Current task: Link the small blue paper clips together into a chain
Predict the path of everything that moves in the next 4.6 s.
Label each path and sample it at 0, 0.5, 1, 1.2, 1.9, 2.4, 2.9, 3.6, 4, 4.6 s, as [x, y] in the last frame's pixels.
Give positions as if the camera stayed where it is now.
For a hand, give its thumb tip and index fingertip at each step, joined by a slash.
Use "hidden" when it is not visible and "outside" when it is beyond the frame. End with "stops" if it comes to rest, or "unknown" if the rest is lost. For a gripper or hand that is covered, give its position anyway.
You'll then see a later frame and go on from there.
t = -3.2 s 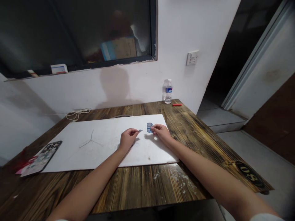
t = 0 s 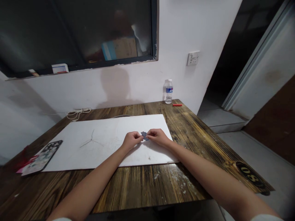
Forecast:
left hand: [144, 138]/[141, 140] [144, 137]/[142, 140] [144, 138]/[142, 141] [143, 137]/[143, 139] [138, 139]/[138, 142] [132, 141]/[137, 139] [131, 146]/[137, 138] [128, 138]/[133, 133] [128, 146]/[134, 135] [134, 144]/[137, 132]

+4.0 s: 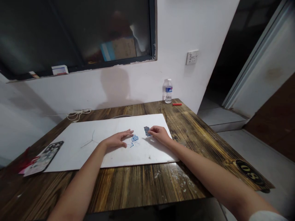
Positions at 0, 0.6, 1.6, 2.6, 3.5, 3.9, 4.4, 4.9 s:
small blue paper clip piece: [135, 138] [138, 135] [138, 127] stops
left hand: [128, 146]/[135, 135] [134, 144]/[137, 131] [136, 142]/[140, 133] [144, 147]/[148, 140] [144, 143]/[147, 143] [142, 139]/[145, 138] [141, 136]/[140, 130] [142, 136]/[141, 131]

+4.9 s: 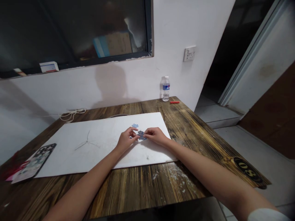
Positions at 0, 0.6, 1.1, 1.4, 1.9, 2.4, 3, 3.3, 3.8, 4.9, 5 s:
bunch of blue paper clips: [142, 134] [142, 135] [146, 129] [145, 129] [145, 129] [146, 129] [146, 128] stops
small blue paper clip piece: hidden hidden hidden hidden hidden hidden hidden hidden [133, 134] [131, 122] [135, 123]
left hand: [139, 136]/[138, 131] [140, 137]/[139, 131] [138, 138]/[139, 136] [138, 138]/[138, 139] [137, 138]/[139, 138] [137, 138]/[141, 137] [135, 135]/[137, 134] [134, 134]/[137, 134] [135, 134]/[138, 133] [131, 123]/[130, 124] [135, 123]/[134, 123]
right hand: [143, 136]/[144, 137] [144, 136]/[144, 137] [146, 130]/[147, 131] [146, 130]/[147, 131] [146, 130]/[147, 131] [146, 130]/[148, 131] [146, 128]/[148, 130] stops

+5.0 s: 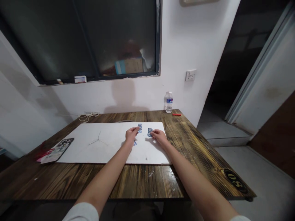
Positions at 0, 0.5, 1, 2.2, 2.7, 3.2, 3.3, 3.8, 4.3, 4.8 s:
small blue paper clip piece: [140, 128] [147, 131] hidden hidden hidden hidden hidden hidden hidden hidden
small blue paper clip piece: [135, 143] hidden hidden hidden hidden hidden hidden hidden [145, 133] [146, 134]
left hand: [140, 127]/[139, 128] [145, 131]/[145, 132] [148, 133]/[147, 135] [142, 138]/[141, 137] [138, 136]/[139, 137] [133, 134]/[134, 133] [134, 135]/[133, 134] [138, 132]/[138, 134] [143, 135]/[146, 133] [147, 135]/[144, 136]

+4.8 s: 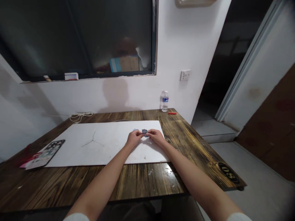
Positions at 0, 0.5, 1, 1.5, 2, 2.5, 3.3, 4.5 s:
small blue paper clip piece: [136, 130] [136, 130] [136, 130] [139, 134] [141, 135] hidden hidden [138, 132]
left hand: [144, 134]/[142, 136] [136, 131]/[135, 129] [138, 135]/[138, 131] [140, 136]/[142, 135] [143, 138]/[142, 136] [142, 137]/[142, 137] stops

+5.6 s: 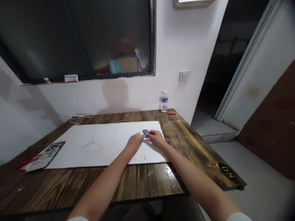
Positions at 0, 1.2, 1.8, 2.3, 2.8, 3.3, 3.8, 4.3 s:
small blue paper clip piece: [138, 134] hidden [139, 132] [144, 130] hidden hidden hidden hidden
left hand: [141, 139]/[141, 140] [139, 136]/[141, 135] [137, 132]/[139, 131] [143, 134]/[144, 131] [146, 136]/[147, 133] [134, 132]/[135, 129] [139, 136]/[139, 134] [138, 134]/[138, 135]

